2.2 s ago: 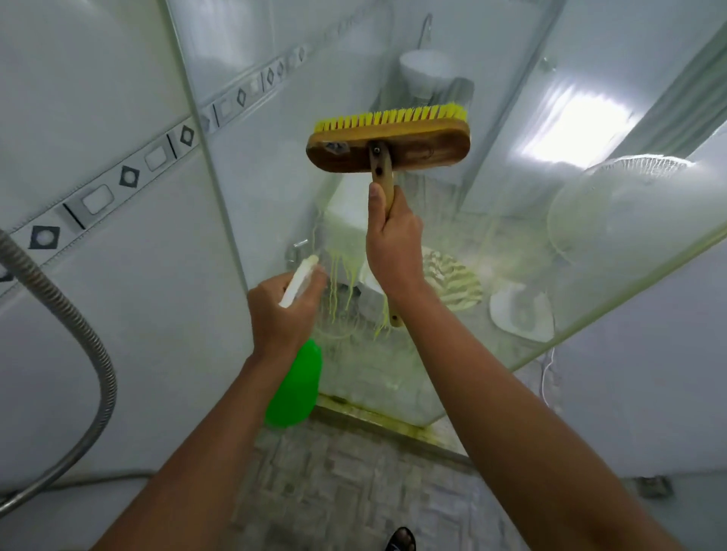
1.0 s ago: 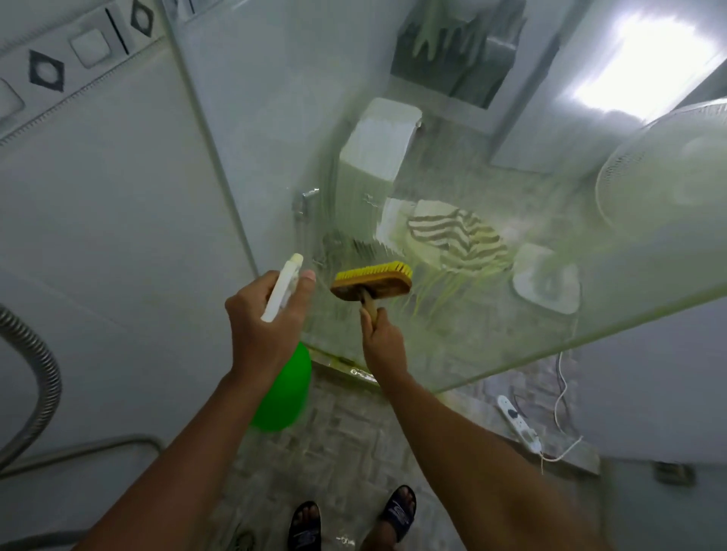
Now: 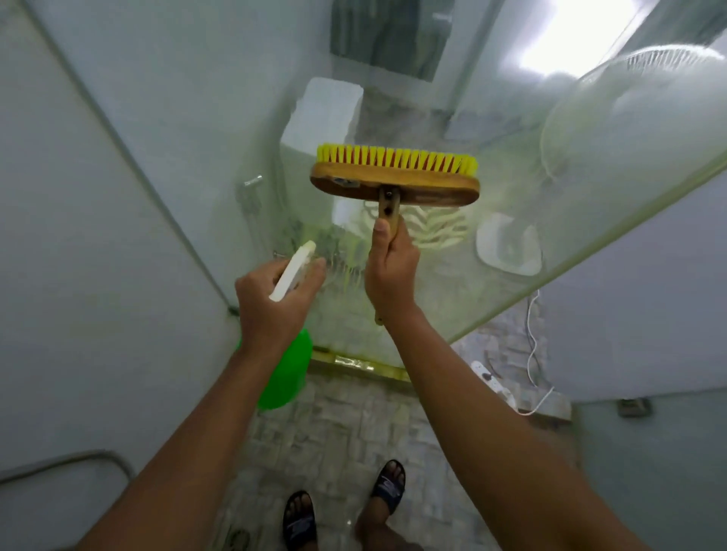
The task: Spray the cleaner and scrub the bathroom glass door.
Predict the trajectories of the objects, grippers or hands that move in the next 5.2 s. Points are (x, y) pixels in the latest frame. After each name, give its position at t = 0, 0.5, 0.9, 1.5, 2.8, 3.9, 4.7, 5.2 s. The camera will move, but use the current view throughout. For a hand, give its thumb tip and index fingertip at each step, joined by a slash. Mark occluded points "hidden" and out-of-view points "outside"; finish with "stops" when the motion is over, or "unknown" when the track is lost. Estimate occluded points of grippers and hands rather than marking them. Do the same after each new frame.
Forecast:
green spray bottle with white nozzle: (284, 347) (271, 353) (282, 343) (348, 351) (334, 338) (384, 313) (384, 262) (346, 337)
wooden scrub brush with yellow bristles: (392, 189) (336, 255) (343, 278) (574, 109) (400, 277) (601, 144) (494, 167) (567, 102)
left hand: (318, 258)/(301, 291) (283, 275)/(275, 293) (294, 269)/(286, 286) (393, 245)/(365, 294) (365, 280)/(353, 295) (433, 220)/(409, 254) (459, 136)/(419, 183) (404, 263)/(375, 287)
right hand: (386, 222)/(376, 227) (331, 278)/(333, 284) (340, 299)/(345, 303) (551, 159)/(506, 192) (400, 291)/(388, 301) (581, 181)/(536, 215) (495, 193)/(477, 185) (557, 145)/(513, 163)

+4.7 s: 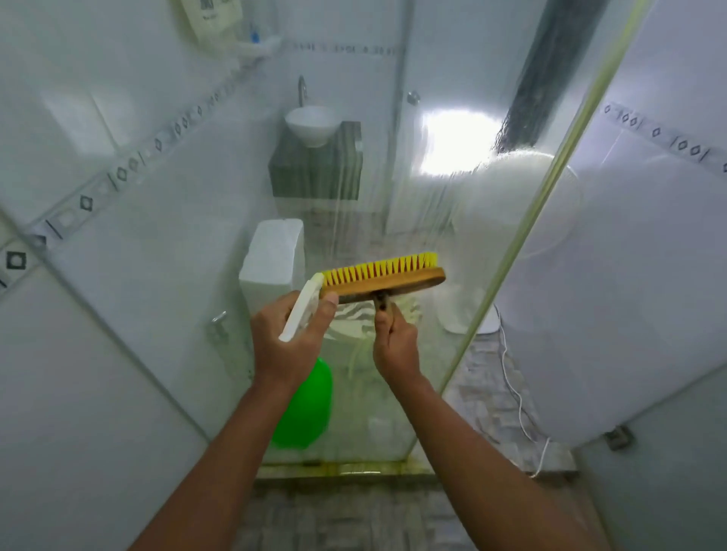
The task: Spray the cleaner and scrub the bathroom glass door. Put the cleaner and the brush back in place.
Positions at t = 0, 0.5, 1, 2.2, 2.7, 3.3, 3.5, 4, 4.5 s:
green spray bottle with white nozzle: (304, 379) (300, 444) (304, 475) (276, 483) (258, 511) outside outside outside hidden
wooden scrub brush with yellow bristles: (381, 286) (400, 249) (389, 358) (295, 371) (278, 386) (274, 411) (261, 454) outside hidden
left hand: (329, 293)/(321, 318) (335, 369)/(318, 394) (334, 396)/(324, 426) (280, 427)/(273, 439) (262, 451)/(256, 463) (183, 485)/(186, 505) outside unknown
right hand: (383, 306)/(377, 298) (401, 275)/(387, 285) (389, 376)/(382, 385) (295, 397)/(304, 397) (278, 410)/(291, 413) (276, 423)/(290, 448) (270, 465)/(287, 485) outside unknown

